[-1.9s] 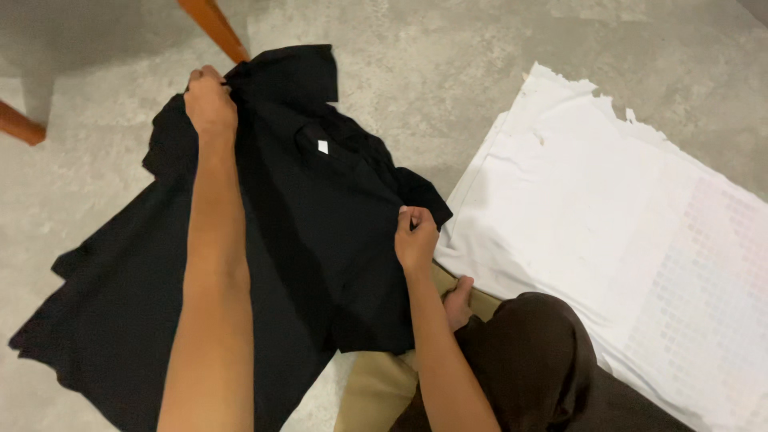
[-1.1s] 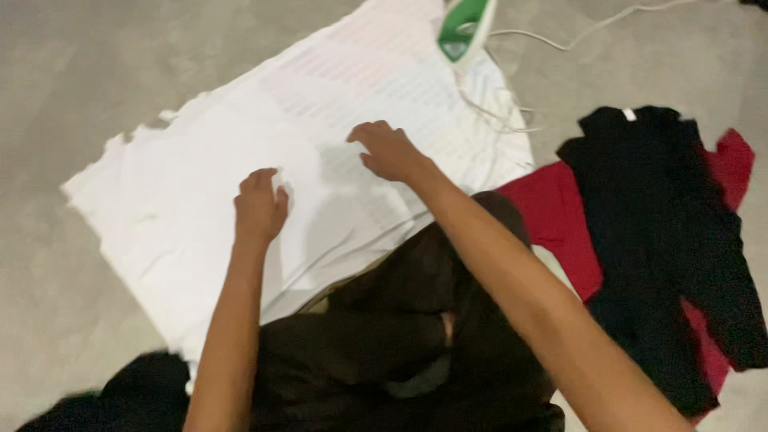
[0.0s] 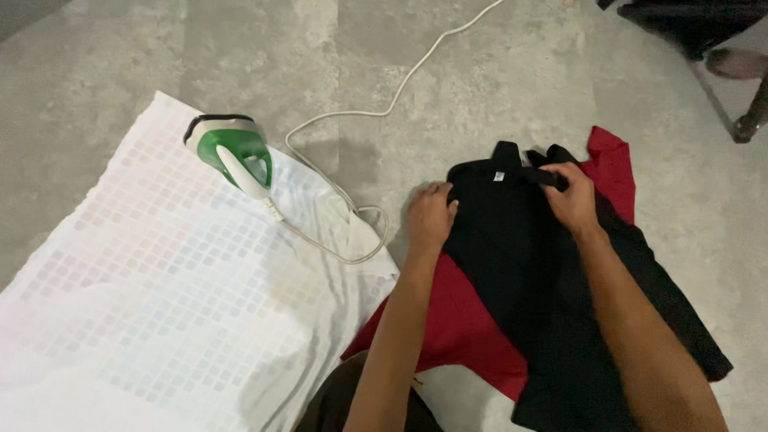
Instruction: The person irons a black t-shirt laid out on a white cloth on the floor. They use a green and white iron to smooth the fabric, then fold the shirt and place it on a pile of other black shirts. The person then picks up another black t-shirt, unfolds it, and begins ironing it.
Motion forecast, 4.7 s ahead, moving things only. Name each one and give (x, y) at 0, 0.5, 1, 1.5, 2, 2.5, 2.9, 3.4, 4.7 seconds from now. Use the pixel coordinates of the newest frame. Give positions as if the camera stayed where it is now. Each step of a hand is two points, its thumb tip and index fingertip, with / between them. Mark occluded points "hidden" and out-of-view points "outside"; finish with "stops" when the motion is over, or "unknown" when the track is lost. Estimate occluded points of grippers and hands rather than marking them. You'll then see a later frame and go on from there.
black t-shirt: (570, 276) (586, 284) (526, 295) (444, 348) (151, 425) outside outside outside (152, 391)
left hand: (455, 201)/(451, 185) (466, 189)/(467, 186) (392, 217)/(407, 207) (325, 222)/(336, 231) outside outside outside outside outside
right hand: (542, 184)/(540, 168) (545, 287)/(556, 284) (501, 363)/(515, 365) outside outside (195, 371)/(194, 318) (221, 316)/(230, 308) (328, 277)/(349, 260) (251, 256)/(272, 209)

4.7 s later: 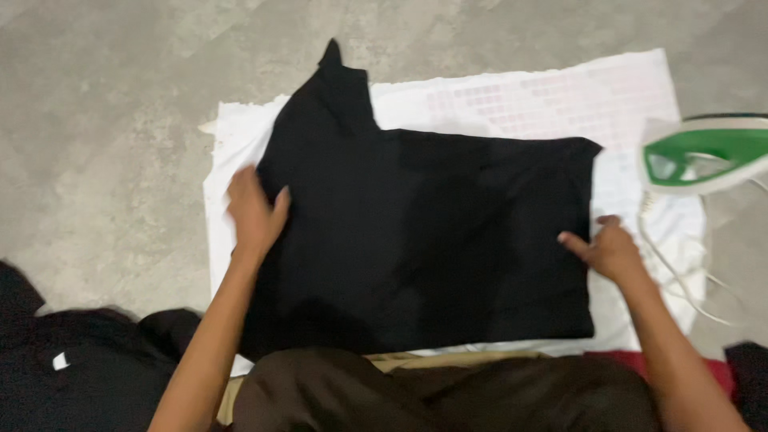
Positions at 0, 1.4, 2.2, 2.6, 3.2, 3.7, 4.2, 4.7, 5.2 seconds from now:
black t-shirt: (420, 240) (429, 263) (436, 264) (443, 252) (422, 257) (414, 245) (413, 266) (437, 264) (420, 266)
green and white iron: (706, 154) (706, 154) (706, 154) (706, 154) (706, 154) (706, 154) (693, 132) (365, 185) (330, 167)
left hand: (284, 190)/(252, 166) (352, 140)/(336, 124) (340, 127)/(320, 108) (321, 100)/(315, 94) (343, 193)/(334, 166) (340, 198)/(322, 172) (312, 249)/(310, 221) (299, 258)/(301, 238) (294, 260)/(295, 245)
right hand: (563, 237)/(604, 224) (582, 192)/(612, 177) (593, 173)/(594, 166) (617, 148)/(616, 139) (594, 219)/(612, 218) (660, 186)/(709, 182) (664, 181)/(692, 146) (346, 188)/(381, 171) (307, 163)/(350, 148)

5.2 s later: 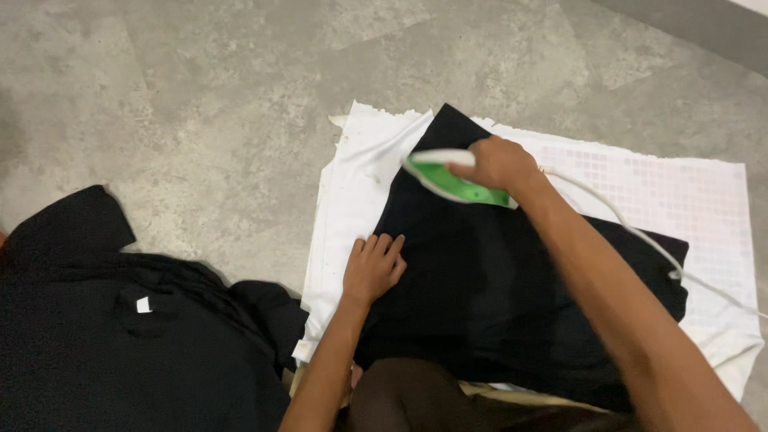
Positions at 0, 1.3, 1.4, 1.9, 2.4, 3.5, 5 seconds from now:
green and white iron: (462, 176) (479, 134) (476, 129) (488, 125) (461, 165) (438, 236) (529, 234)
left hand: (398, 253)/(402, 239) (397, 253)/(404, 236) (396, 252)/(402, 235) (398, 252)/(401, 228) (396, 249)/(399, 222) (368, 246)/(361, 219) (373, 249)/(359, 229)
right hand: (444, 167)/(476, 165) (466, 110)/(503, 123) (464, 105)/(500, 119) (477, 105)/(510, 121) (443, 157)/(480, 153) (415, 236)/(449, 228) (515, 223)/(539, 224)

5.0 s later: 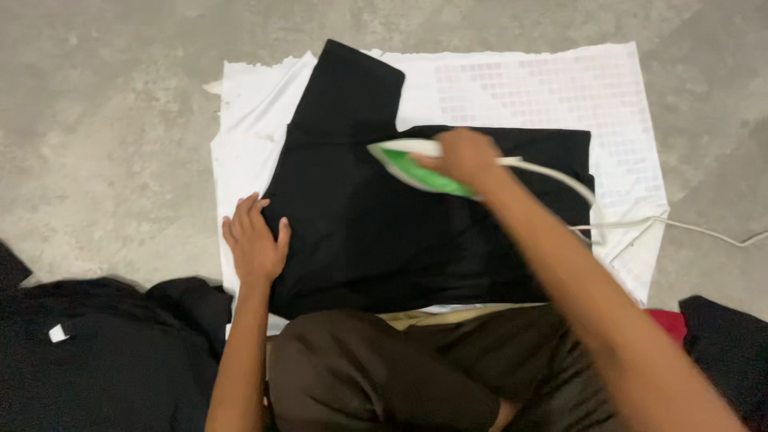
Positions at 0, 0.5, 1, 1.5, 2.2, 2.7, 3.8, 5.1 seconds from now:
green and white iron: (430, 167) (416, 174) (550, 159) (408, 160) (420, 160) (567, 153) (430, 169) (481, 186)
left hand: (285, 220)/(266, 204) (306, 187)/(299, 156) (315, 188)/(297, 156) (317, 190)/(295, 153) (319, 190)/(297, 154) (319, 190)/(295, 154) (318, 192)/(303, 151) (285, 182)/(267, 156)
right hand: (414, 159)/(442, 155) (393, 166)/(422, 167) (539, 147)/(567, 159) (375, 155)/(399, 151) (393, 154)/(420, 155) (555, 141)/(586, 153) (403, 167)/(437, 168) (469, 181)/(500, 184)

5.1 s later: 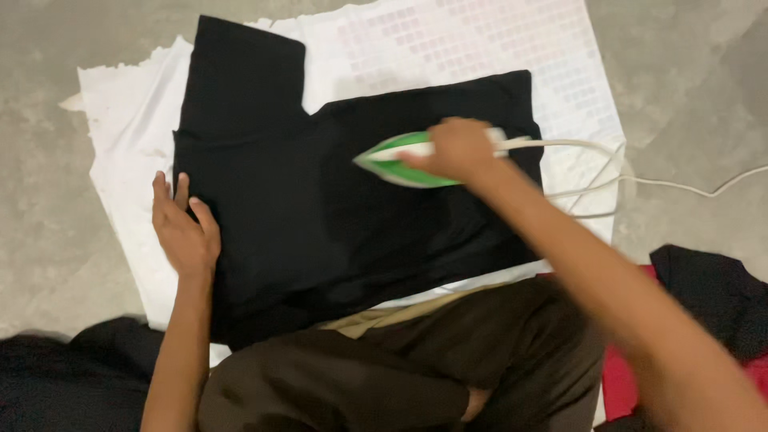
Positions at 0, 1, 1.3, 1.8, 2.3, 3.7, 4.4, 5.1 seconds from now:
black t-shirt: (354, 210) (344, 211) (388, 195) (367, 199) (388, 197) (365, 207) (371, 208) (376, 205)
green and white iron: (418, 158) (518, 139) (632, 115) (654, 111) (560, 120) (476, 154) (502, 104) (508, 113)
left hand: (191, 199)/(160, 174) (215, 204)/(200, 169) (334, 156)/(335, 134) (536, 169)/(537, 169) (431, 101)/(426, 75) (229, 192)/(206, 159) stops
right hand: (401, 157)/(440, 152) (498, 130)/(548, 143) (657, 90)/(648, 137) (679, 92)/(695, 143) (561, 114)/(574, 131) (464, 157)/(506, 154) (485, 99)/(522, 100) (490, 100)/(526, 103)

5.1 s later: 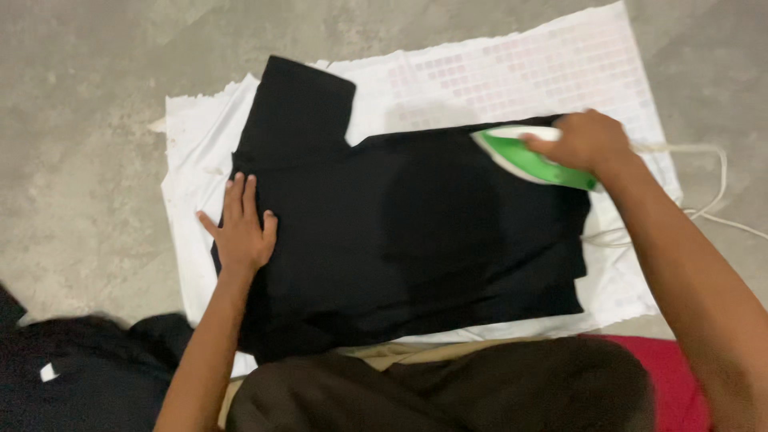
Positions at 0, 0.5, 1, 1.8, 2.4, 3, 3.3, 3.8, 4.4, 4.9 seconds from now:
black t-shirt: (402, 234) (391, 230) (390, 224) (399, 232) (390, 232) (407, 220) (411, 221) (397, 229) (383, 227) (393, 224)
green and white iron: (540, 156) (706, 185) (683, 168) (315, 223) (339, 217) (608, 182) (653, 179) (639, 180) (649, 176) (653, 174)
left hand: (268, 214)/(253, 179) (577, 219)/(571, 142) (584, 220)/(592, 147) (251, 252)/(231, 219) (256, 250)/(232, 218) (245, 214)/(225, 195) (243, 217)/(230, 213) (226, 224)/(223, 220) (203, 140)/(202, 150) (429, 134)/(434, 124)
right hand: (521, 142)/(560, 147) (759, 162)/(730, 210) (744, 147)/(723, 192) (282, 227)/(329, 210) (306, 227)/(343, 208) (619, 148)/(636, 188) (673, 193)/(687, 146) (692, 160)/(657, 196) (704, 163)/(671, 207) (703, 164)/(677, 220)

